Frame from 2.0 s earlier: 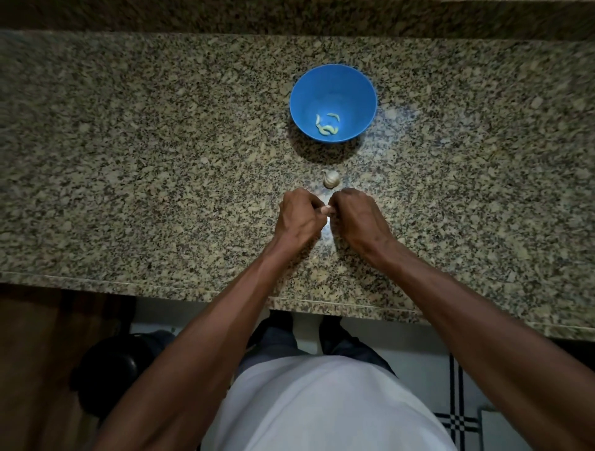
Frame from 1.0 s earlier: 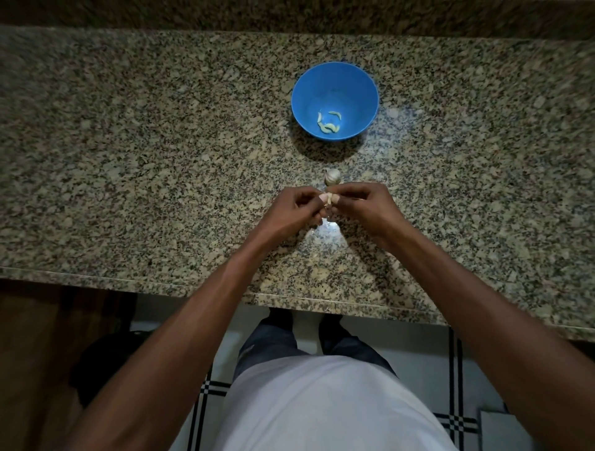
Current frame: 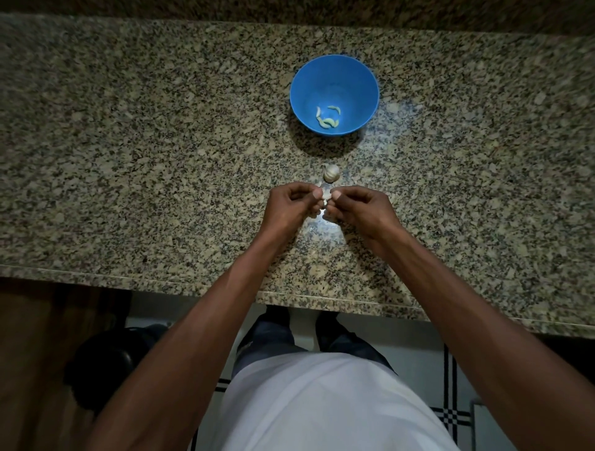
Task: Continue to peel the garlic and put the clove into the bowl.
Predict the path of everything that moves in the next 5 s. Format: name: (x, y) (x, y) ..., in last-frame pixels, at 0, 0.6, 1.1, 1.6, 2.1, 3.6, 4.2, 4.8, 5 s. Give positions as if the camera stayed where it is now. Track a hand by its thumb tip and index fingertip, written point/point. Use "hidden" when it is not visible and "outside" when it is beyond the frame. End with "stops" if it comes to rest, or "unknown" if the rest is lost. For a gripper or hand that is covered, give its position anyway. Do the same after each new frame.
left hand: (318, 195)/(317, 195) (322, 201)/(328, 200) (319, 200)/(323, 209) (318, 198)/(328, 203) (314, 196)/(318, 191) (330, 200)/(326, 197) (323, 195)/(327, 197) (324, 196)/(321, 192) (327, 198)/(326, 194)

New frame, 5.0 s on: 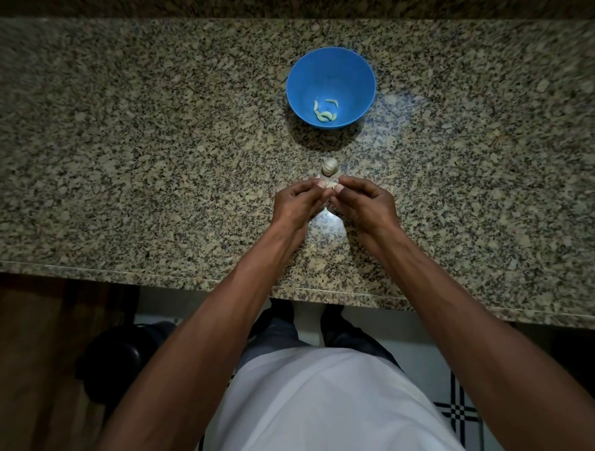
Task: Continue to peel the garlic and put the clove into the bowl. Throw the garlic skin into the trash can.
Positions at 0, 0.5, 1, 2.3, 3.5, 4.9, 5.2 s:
garlic clove: (331, 185) (353, 184) hidden (362, 189) (362, 189) hidden hidden
papery garlic skin scraps: (324, 183) (305, 184) (289, 182) (274, 186) (237, 221) (13, 442) (24, 447)
left hand: (325, 191)/(324, 188) (301, 183)/(298, 179) (287, 184)/(288, 176) (270, 191)/(274, 180) (236, 223)/(239, 213) (20, 440)/(8, 443) (30, 447)/(22, 450)
right hand: (337, 193)/(339, 186) (366, 177)/(359, 172) (330, 174)/(322, 161) (315, 215)/(316, 209) (266, 233)/(269, 243) (19, 401)/(6, 402) (28, 409)/(17, 412)

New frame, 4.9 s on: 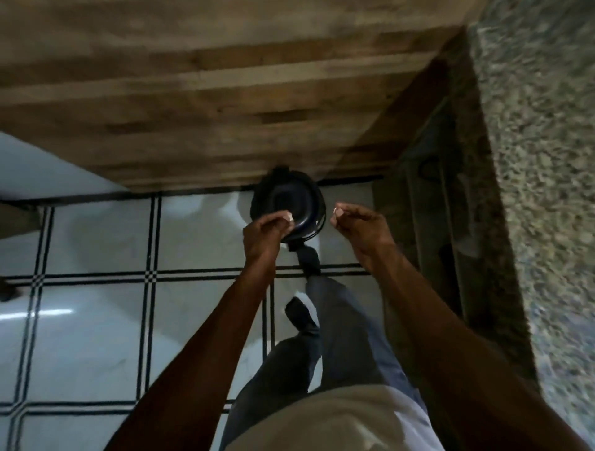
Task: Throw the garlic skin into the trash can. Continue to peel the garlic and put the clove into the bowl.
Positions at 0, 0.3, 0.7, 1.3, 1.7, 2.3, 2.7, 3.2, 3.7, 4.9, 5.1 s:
papery garlic skin scraps: (290, 219) (269, 211) (266, 207) hidden hidden hidden hidden hidden hidden hidden hidden
left hand: (291, 222)/(290, 216) (270, 216)/(268, 210) (266, 212)/(265, 208) (274, 207)/(274, 212) (276, 210)/(277, 210) (487, 264)/(497, 263) outside outside outside outside outside
right hand: (334, 218)/(336, 210) (302, 203)/(301, 195) (284, 194)/(287, 192) (285, 203)/(282, 201) (291, 203)/(291, 197) (578, 320)/(569, 307) outside outside outside outside outside

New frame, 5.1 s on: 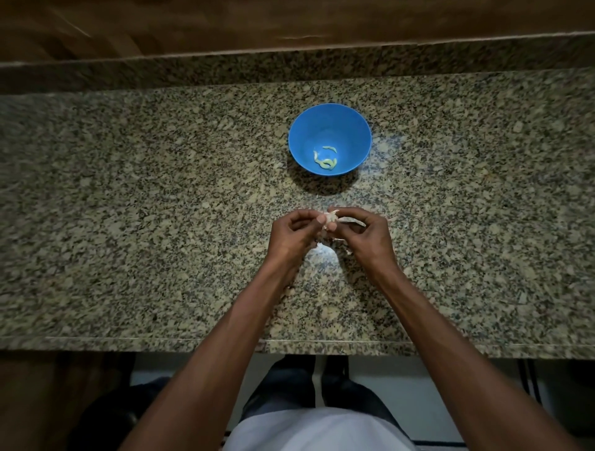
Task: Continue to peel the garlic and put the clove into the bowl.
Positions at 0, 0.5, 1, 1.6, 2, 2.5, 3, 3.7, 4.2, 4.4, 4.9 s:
garlic bulb: (330, 219) (331, 223) (331, 220) (333, 192) stops
garlic clove: hidden hidden (318, 215) (327, 224) (333, 230) (340, 237) (326, 236) (321, 234) (334, 235) (338, 237) (338, 230)
left hand: (324, 220)/(320, 220) (324, 222)/(323, 225) (313, 218)/(311, 213) (312, 239)/(309, 224) (313, 239)/(305, 228) (329, 243)/(327, 232) (318, 233)/(322, 229) (318, 229)/(319, 232) (328, 234)/(332, 229) (329, 235)/(334, 229) (336, 229)/(325, 217)
right hand: (329, 225)/(334, 215) (331, 229)/(335, 220) (333, 217)/(334, 204) (347, 236)/(343, 241) (348, 238)/(349, 248) (346, 240)/(342, 235) (332, 230)/(331, 237) (329, 234)/(327, 232) (341, 231)/(339, 238) (343, 234)/(342, 243) (342, 231)/(340, 228)

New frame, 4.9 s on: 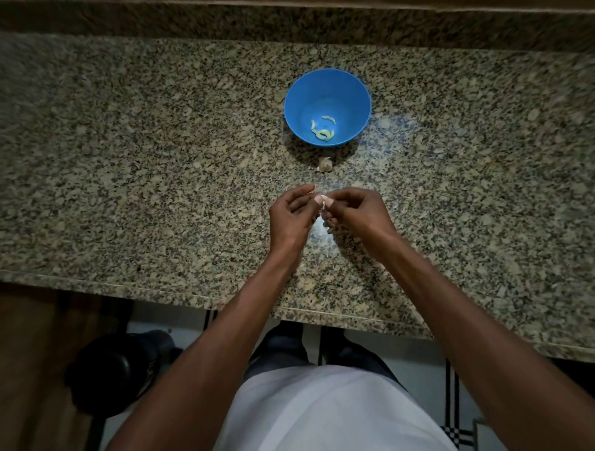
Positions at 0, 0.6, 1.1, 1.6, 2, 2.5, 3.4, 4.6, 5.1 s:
left hand: (321, 201)/(312, 188) (310, 199)/(303, 186) (316, 197)/(314, 192) (313, 201)/(315, 199) (311, 203)/(313, 199) (309, 195)/(311, 196) (308, 212)/(309, 206) (321, 200)/(317, 195) (312, 199)/(317, 197)
right hand: (327, 204)/(326, 201) (325, 197)/(324, 198) (326, 201)/(321, 198) (320, 210)/(322, 203) (320, 212)/(316, 204) (317, 206)/(314, 191) (327, 200)/(329, 197) (329, 199)/(327, 198) (327, 200)/(325, 201)

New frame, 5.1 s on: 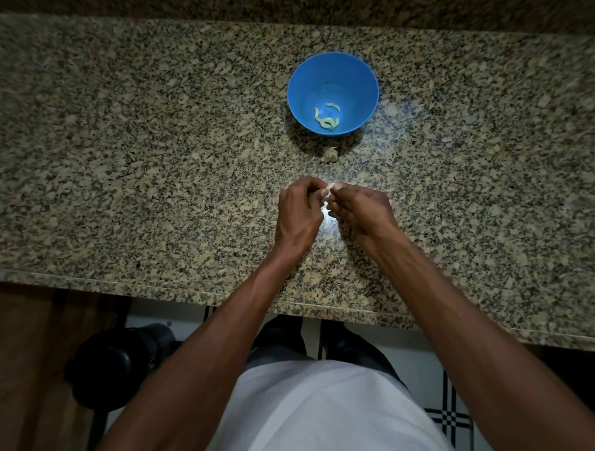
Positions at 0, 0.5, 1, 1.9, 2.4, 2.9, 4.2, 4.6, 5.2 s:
garlic clove: (329, 188) (329, 184) (328, 187) (333, 198) (321, 198) (324, 190) (321, 186) (319, 190) (342, 180)
small piece of garlic skin: hidden hidden hidden (316, 190) (313, 195) (311, 200) hidden (308, 183) (306, 182)
left hand: (318, 191)/(323, 188) (316, 189)/(318, 187) (309, 189)/(313, 187) (310, 194)/(311, 194) (313, 199)/(314, 199) (306, 200)/(308, 199) (319, 189)/(318, 190) (322, 192)/(314, 192) (305, 186)/(301, 183)
right hand: (334, 192)/(331, 193) (335, 187)/(335, 188) (334, 192)/(333, 191) (338, 202)/(337, 199) (326, 195)/(327, 190) (330, 190)/(326, 189) (325, 195)/(324, 195) (321, 191)/(318, 188) (345, 179)/(347, 184)

